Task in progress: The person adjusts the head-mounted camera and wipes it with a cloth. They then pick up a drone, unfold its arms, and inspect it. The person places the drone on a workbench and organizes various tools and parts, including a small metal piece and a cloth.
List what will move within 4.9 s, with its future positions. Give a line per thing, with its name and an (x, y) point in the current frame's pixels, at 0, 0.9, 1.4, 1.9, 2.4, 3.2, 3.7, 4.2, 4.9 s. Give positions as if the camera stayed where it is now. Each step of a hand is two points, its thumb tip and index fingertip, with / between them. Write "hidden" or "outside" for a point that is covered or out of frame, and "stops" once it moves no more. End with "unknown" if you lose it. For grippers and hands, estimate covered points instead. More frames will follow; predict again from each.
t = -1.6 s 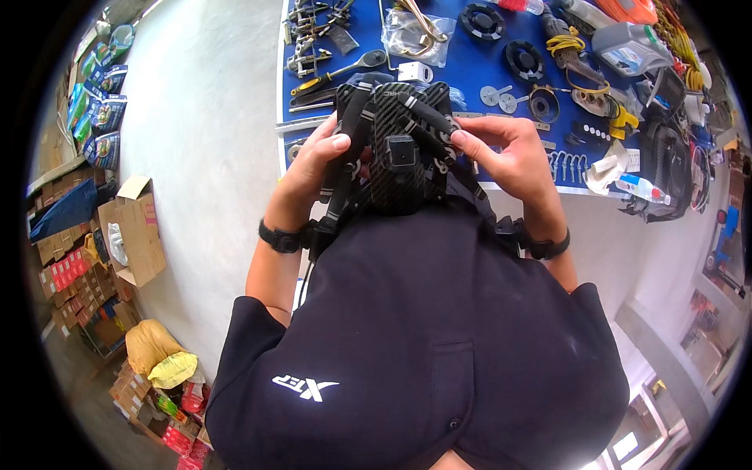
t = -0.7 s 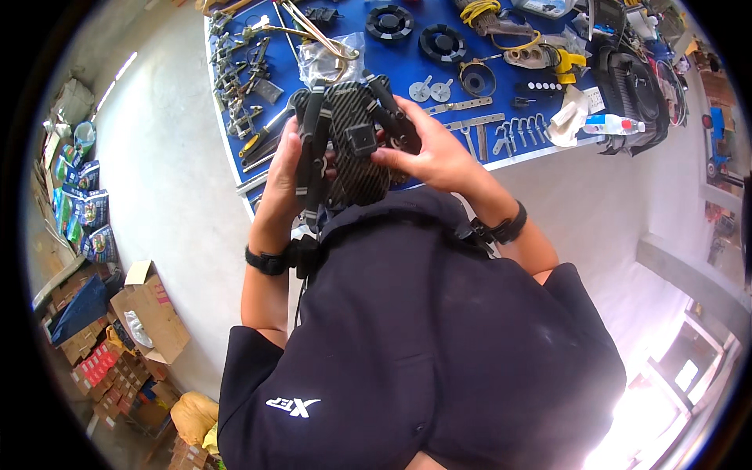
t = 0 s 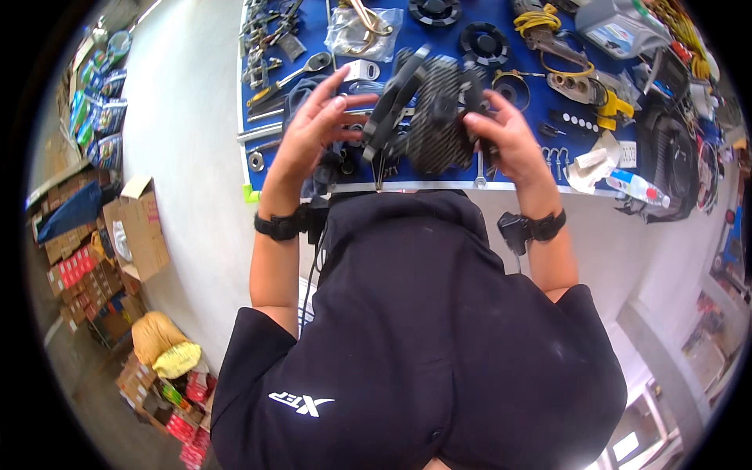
black carbon-pattern folding drone: (437, 115) (422, 45) (421, 56) (427, 44) stops
gray remote controller with screen: hidden (394, 137) (389, 139) (387, 126) (415, 79) (422, 30) (420, 27) (438, 33) (435, 30)
left hand: (343, 100)/(349, 72) (365, 143)/(384, 111) (370, 159)/(378, 117) (373, 152)/(372, 105) (408, 103)/(398, 50) (402, 78)/(395, 54) (409, 62)/(397, 29) (436, 59)/(433, 11) (439, 47)/(433, 23)
right hand: (469, 118)/(466, 95) (435, 43)/(438, 28) (434, 54)/(433, 50) (459, 56)/(459, 41) (438, 101)/(427, 51) (442, 47)/(425, 11) (434, 41)/(423, 5) (451, 21)/(429, 6) (461, 15)/(470, 5)

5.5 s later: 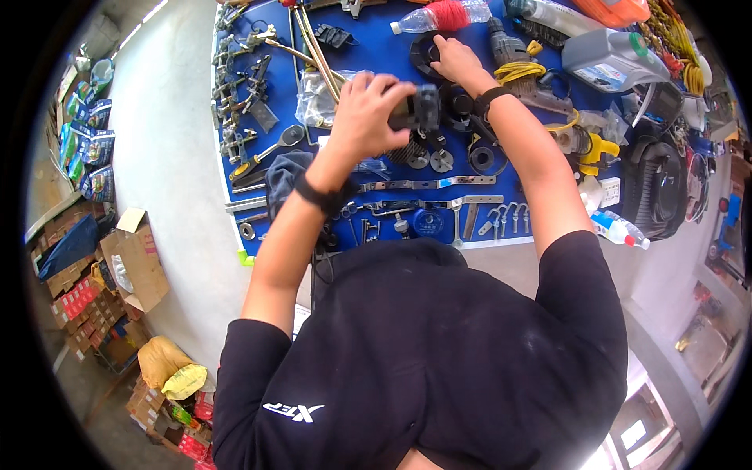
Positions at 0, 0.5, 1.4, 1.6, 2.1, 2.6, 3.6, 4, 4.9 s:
gray remote controller with screen: (411, 108) (409, 127) (382, 131) (314, 143) (328, 134) (326, 135) (335, 115) (357, 51) (389, 61)
left hand: (403, 128)/(413, 91) (402, 145)/(413, 112) (379, 158)/(365, 109) (330, 156)/(297, 125) (322, 124)/(307, 123) (304, 126)/(309, 130) (339, 118)/(332, 114) (367, 56)/(351, 47) (387, 63)/(342, 74)
right hand: (433, 64)/(438, 44) (433, 63)/(438, 43) (437, 62)/(443, 43) (436, 63)/(441, 45) (438, 64)/(456, 50) (463, 64)/(482, 55) (519, 185)/(522, 183) (509, 240)/(513, 239) (532, 96)/(538, 75)

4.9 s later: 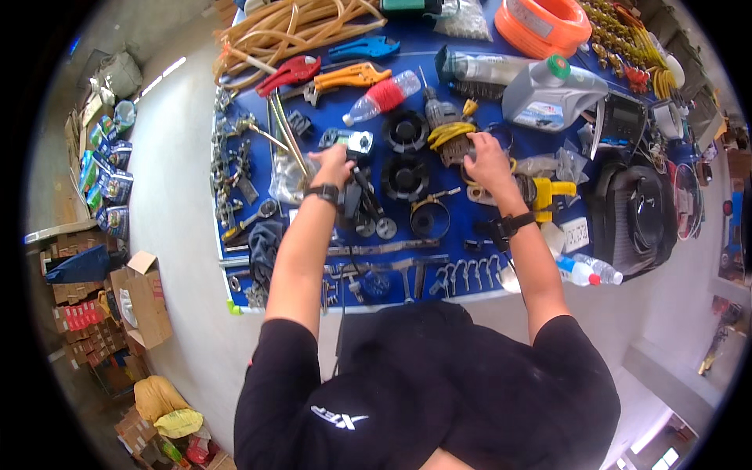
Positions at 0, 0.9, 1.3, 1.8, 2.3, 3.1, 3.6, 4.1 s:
dark blue-gray cloth: (264, 247) (264, 247) (264, 247) (264, 247) (271, 247) (276, 251) (169, 312) (389, 391)
left hand: (345, 144)/(313, 155) (308, 173)/(305, 168) (307, 189)/(304, 181) (285, 216)/(284, 206) (279, 258)/(264, 247) (260, 266)/(251, 261) (139, 368)/(126, 359) (330, 418)/(337, 403)
right hand: (468, 156)/(471, 135) (463, 159)/(459, 127) (461, 157)/(460, 124) (481, 157)/(482, 122) (474, 184)/(490, 159) (454, 308)/(464, 294) (400, 316)/(406, 298) (393, 373)/(378, 370)

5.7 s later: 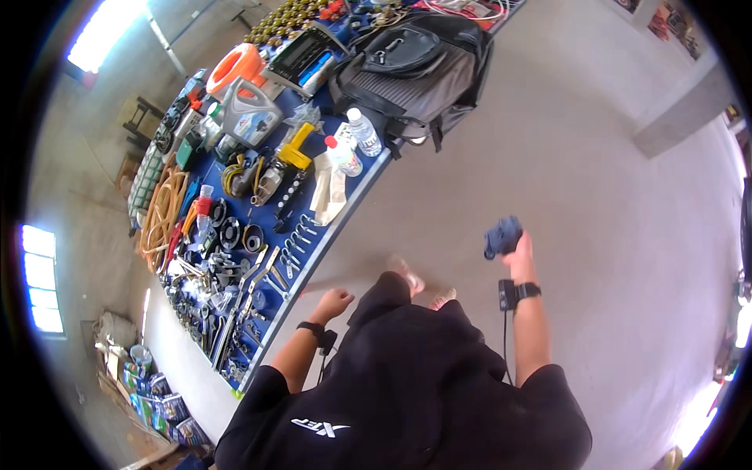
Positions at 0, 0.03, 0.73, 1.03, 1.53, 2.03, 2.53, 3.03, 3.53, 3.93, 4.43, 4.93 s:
dark blue-gray cloth: (503, 237) (499, 224) (402, 91) (382, 93) stops
silver hook bolt: (287, 266) (287, 266) (287, 266) (287, 266) (287, 266) (287, 266) (287, 266) (294, 264) (297, 263) (296, 260) (286, 251) (289, 254)
silver hook bolt: (303, 234) (303, 234) (303, 234) (303, 234) (303, 234) (303, 234) (303, 234) (303, 234) (303, 234) (303, 234) (312, 221) (311, 222)
silver hook bolt: (307, 225) (307, 225) (307, 225) (307, 225) (307, 225) (308, 225) (310, 225) (321, 220) (323, 222) (316, 228) (321, 216) (313, 216)
left hand: (352, 300)/(346, 304) (355, 297)/(349, 301) (364, 276)/(363, 280) (401, 302)/(402, 305) (425, 322)/(426, 327) (296, 276)/(290, 275) (290, 271)/(287, 274) (299, 271)/(297, 269) (302, 267)/(300, 263) (298, 261)/(296, 257) (303, 263)/(302, 257) (311, 272)/(310, 262)
right hand: (518, 225)/(504, 220) (515, 212)/(500, 208) (417, 73)/(412, 79) (403, 118)/(408, 112) (361, 208)/(362, 206) (307, 231)/(306, 229) (314, 227)/(314, 223) (319, 221)/(317, 213) (318, 220)/(318, 212) (319, 233)/(311, 215) (324, 225)/(317, 207) (313, 245)/(319, 237)

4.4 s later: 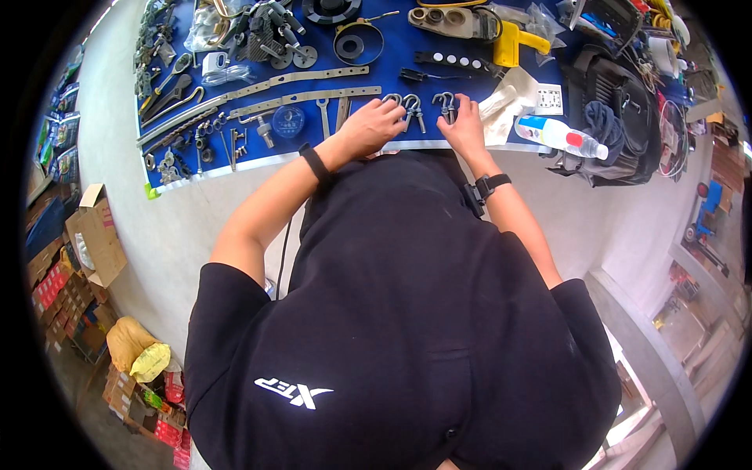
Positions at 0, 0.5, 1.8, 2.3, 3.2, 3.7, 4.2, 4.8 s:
thin dark metal blades: (342, 114) (342, 114) (342, 114) (342, 114) (342, 114) (342, 114) (343, 112) (347, 128)
silver hook bolt: (419, 115) (415, 112) (430, 102) (431, 102) (429, 99) (429, 112) stops
left hand: (391, 132)/(397, 126) (382, 144)/(394, 135) (408, 139)/(411, 129) (399, 128)/(399, 123) (401, 131)/(404, 121) (328, 157)/(327, 136) (329, 155)/(335, 133) (333, 157)/(333, 142)
right hand: (443, 118)/(458, 95) (415, 124)/(428, 123) (426, 115)/(434, 122) (416, 124)/(423, 129) (412, 122)/(419, 123) (351, 162)/(344, 129) (354, 155)/(343, 122) (358, 155)/(352, 144)

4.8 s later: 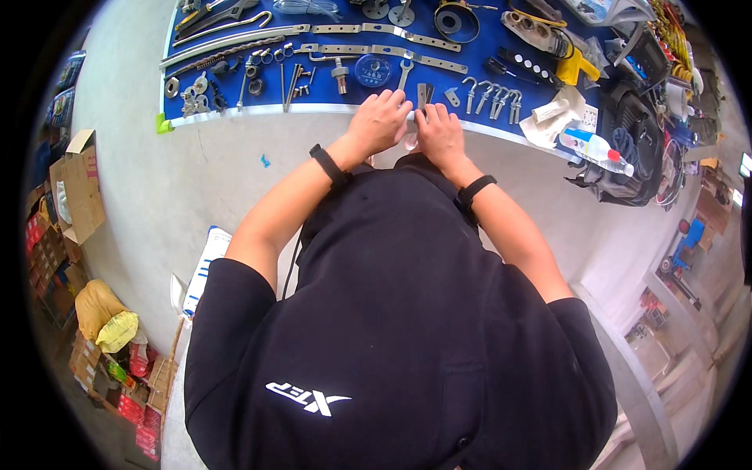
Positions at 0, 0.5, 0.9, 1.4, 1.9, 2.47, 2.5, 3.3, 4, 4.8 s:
thin dark metal blades: (424, 96) (440, 95) (438, 102) (438, 116) (444, 116) (439, 102) (439, 102) (443, 86) (449, 83) (449, 87)
left hand: (403, 121)/(408, 106) (405, 111)/(403, 100) (424, 119)/(436, 84) (431, 110)/(426, 109) (436, 118)/(433, 117) (432, 111)/(421, 107) (432, 111)/(421, 107) (433, 97)/(432, 94) (426, 91)/(426, 83) (422, 107)/(420, 96)
right hand: (423, 126)/(420, 114) (444, 100)/(445, 94) (465, 97)/(459, 95) (467, 101)/(459, 98) (466, 99)/(464, 91) (462, 97)/(462, 85) (462, 96)/(462, 84) (436, 109)/(435, 94) (439, 99)/(437, 90) (439, 102)/(435, 92)

